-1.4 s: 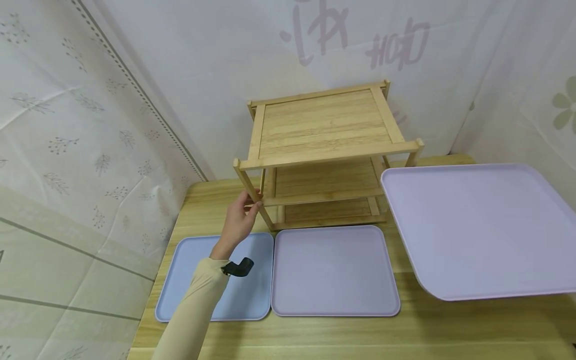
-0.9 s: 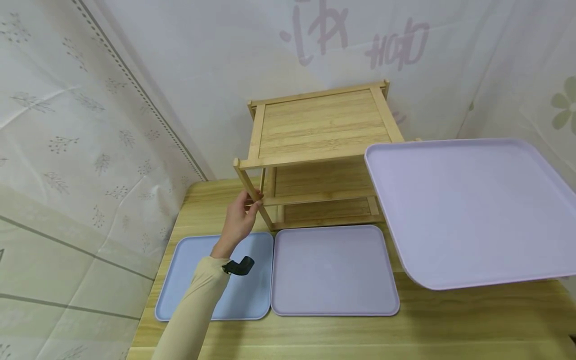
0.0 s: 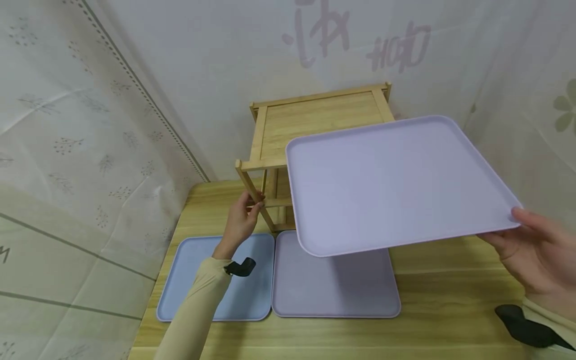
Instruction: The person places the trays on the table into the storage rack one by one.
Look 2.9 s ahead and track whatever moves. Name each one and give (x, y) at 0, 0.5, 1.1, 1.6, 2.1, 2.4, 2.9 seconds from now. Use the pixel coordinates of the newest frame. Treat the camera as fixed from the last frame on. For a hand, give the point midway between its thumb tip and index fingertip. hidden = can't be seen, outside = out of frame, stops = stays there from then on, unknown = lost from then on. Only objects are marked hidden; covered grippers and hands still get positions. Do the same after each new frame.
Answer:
purple plastic tray: (393, 182) (357, 169) (333, 157) (332, 154) (331, 147) (329, 137) (327, 124)
right hand: (496, 195) (443, 184) (409, 175) (407, 179) (400, 188) (394, 174) (387, 154)

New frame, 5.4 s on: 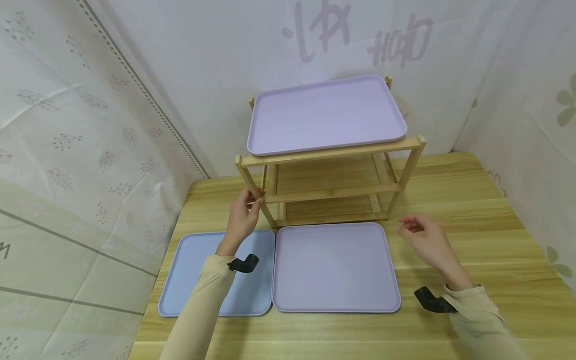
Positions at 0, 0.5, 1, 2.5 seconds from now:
right hand: (394, 225) (385, 269) (385, 273) (389, 273)

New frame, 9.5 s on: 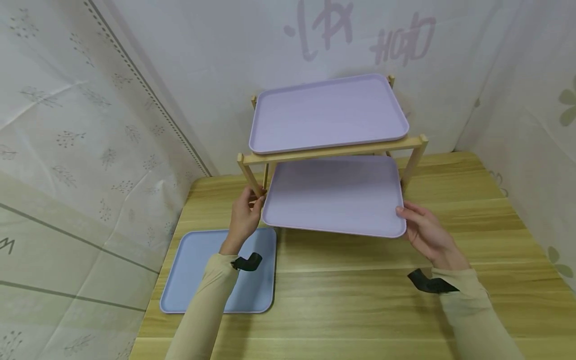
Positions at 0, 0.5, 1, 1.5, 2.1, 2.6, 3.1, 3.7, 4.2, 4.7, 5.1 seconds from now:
purple plastic tray: (334, 195) (337, 183) (337, 183) (338, 182) (335, 178) (333, 174) (331, 170) (329, 166) stops
right hand: (390, 207) (398, 202) (392, 208) (388, 217) (385, 209) (380, 202) (375, 196) (371, 189) (371, 184) stops

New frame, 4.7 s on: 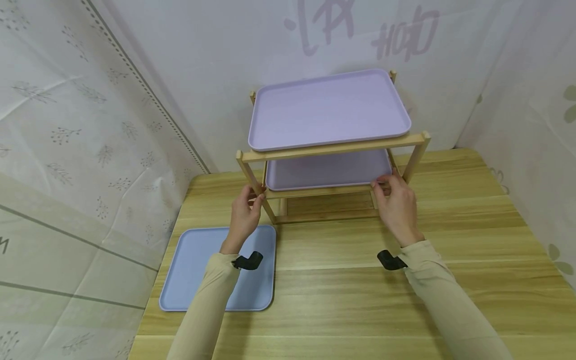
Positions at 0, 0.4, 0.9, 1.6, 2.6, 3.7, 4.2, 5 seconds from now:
left hand: (256, 191) (255, 191) (255, 191) (255, 191) (252, 193) (165, 269) (162, 283) (151, 295)
right hand: (371, 181) (371, 181) (373, 181) (411, 169) (401, 175) stops

